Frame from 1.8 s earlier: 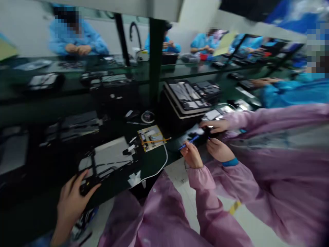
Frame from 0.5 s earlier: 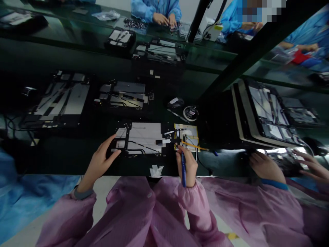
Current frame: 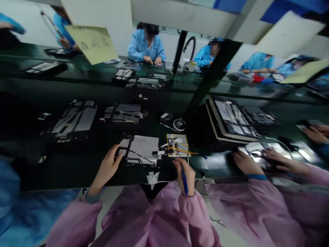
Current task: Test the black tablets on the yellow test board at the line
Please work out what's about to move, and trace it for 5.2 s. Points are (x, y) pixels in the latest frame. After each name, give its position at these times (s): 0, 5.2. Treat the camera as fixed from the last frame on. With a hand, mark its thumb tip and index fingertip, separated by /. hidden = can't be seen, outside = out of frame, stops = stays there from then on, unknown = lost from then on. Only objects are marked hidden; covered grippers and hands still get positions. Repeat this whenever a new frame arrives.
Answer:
black tablet with silver back and white label: (142, 150) outside
right hand: (182, 163)/(180, 160) outside

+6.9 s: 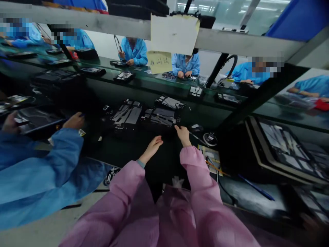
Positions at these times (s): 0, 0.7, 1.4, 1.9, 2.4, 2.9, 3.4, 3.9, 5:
black tablet with taped silver back: (161, 117) (164, 156) (160, 153) (161, 156) (161, 156) (162, 159) (159, 173) (161, 173) (153, 166)
left hand: (162, 143)/(161, 138) (144, 153)/(142, 147) (159, 166)/(163, 157) (150, 170)/(149, 152) (146, 170)/(147, 159) (141, 151)/(144, 147) (146, 158)/(145, 159) (150, 193)/(145, 170) (146, 180)/(137, 167)
right hand: (175, 127)/(177, 131) (189, 167)/(190, 165) (167, 162)/(165, 158) (186, 156)/(181, 153) (190, 153)/(188, 161) (196, 147)/(190, 151) (183, 146)/(180, 150) (185, 155)/(184, 158) (183, 155)/(179, 153)

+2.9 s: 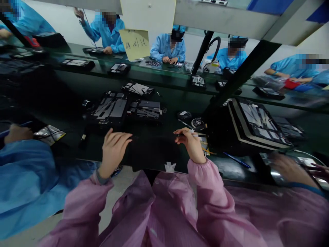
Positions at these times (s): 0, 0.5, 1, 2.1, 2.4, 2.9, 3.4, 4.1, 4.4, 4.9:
black tablet with taped silver back: (153, 148) (152, 161) (154, 162) (145, 157) (146, 157) (149, 148) (146, 140) stops
left hand: (130, 143)/(133, 138) (138, 149)/(137, 150) (146, 180)/(138, 161) (139, 169)/(130, 159) (137, 170)/(130, 156) (139, 154)/(139, 143) (188, 141)/(189, 141) (185, 139)/(184, 141) stops
right hand: (183, 131)/(179, 135) (173, 133)/(171, 136) (175, 141)/(175, 143) (174, 140)/(170, 139) (176, 141)/(172, 140) (181, 139)/(177, 136) (193, 143)/(192, 139) (194, 142)/(190, 139) (194, 142)/(190, 139) (193, 145)/(189, 141)

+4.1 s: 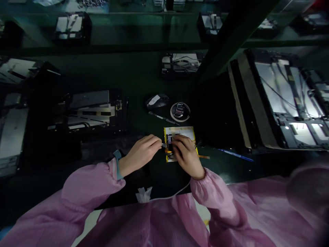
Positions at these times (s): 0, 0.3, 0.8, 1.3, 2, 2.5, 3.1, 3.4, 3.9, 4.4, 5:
orange ribbon cable: (203, 156) (203, 156) (203, 156) (203, 156) (203, 156) (187, 157) (181, 177) (178, 181) (164, 169) (163, 164) (172, 162)
left hand: (160, 147)/(161, 148) (161, 148)/(162, 149) (161, 148)/(164, 149) (159, 148)/(163, 148) (161, 154)/(163, 148) (171, 170)/(173, 167) (157, 179)/(162, 178) (158, 181)/(161, 183) (157, 183)/(160, 186) (157, 175)/(159, 178) (160, 174)/(160, 176)
right hand: (175, 148)/(169, 143) (175, 148)/(169, 143) (174, 152)/(167, 147) (172, 153)/(166, 147) (188, 158)/(184, 143) (206, 159)/(208, 151) (192, 183)/(190, 181) (183, 204)/(177, 190) (168, 183)/(159, 178) (166, 174)/(159, 173) (167, 175)/(163, 174)

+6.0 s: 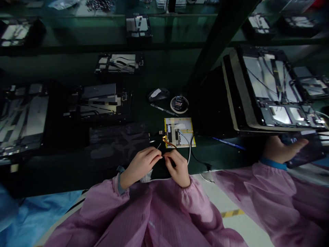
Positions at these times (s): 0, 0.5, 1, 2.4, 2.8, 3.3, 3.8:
black tablet with taped silver back: (119, 144) (119, 144) (119, 144) (119, 144) (119, 145) (129, 141) (127, 144)
orange ribbon cable: (172, 146) (172, 146) (172, 146) (176, 152) (174, 136) (177, 134) (179, 132)
left hand: (160, 157)/(160, 158) (161, 157)/(162, 158) (161, 156)/(160, 159) (163, 158)/(165, 151) (115, 155)/(114, 146) (96, 147)/(97, 139) (86, 142)/(89, 133)
right hand: (167, 157)/(162, 158) (166, 158)/(163, 159) (165, 158)/(162, 159) (193, 137)/(188, 130) (182, 129)/(178, 123) (185, 129)/(181, 123) (186, 129)/(182, 122)

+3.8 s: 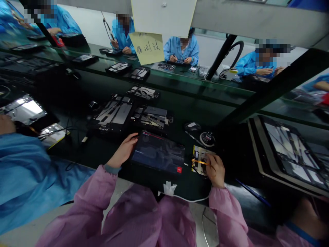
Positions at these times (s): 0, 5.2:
right hand: (209, 162)/(205, 154) (179, 183)/(177, 172)

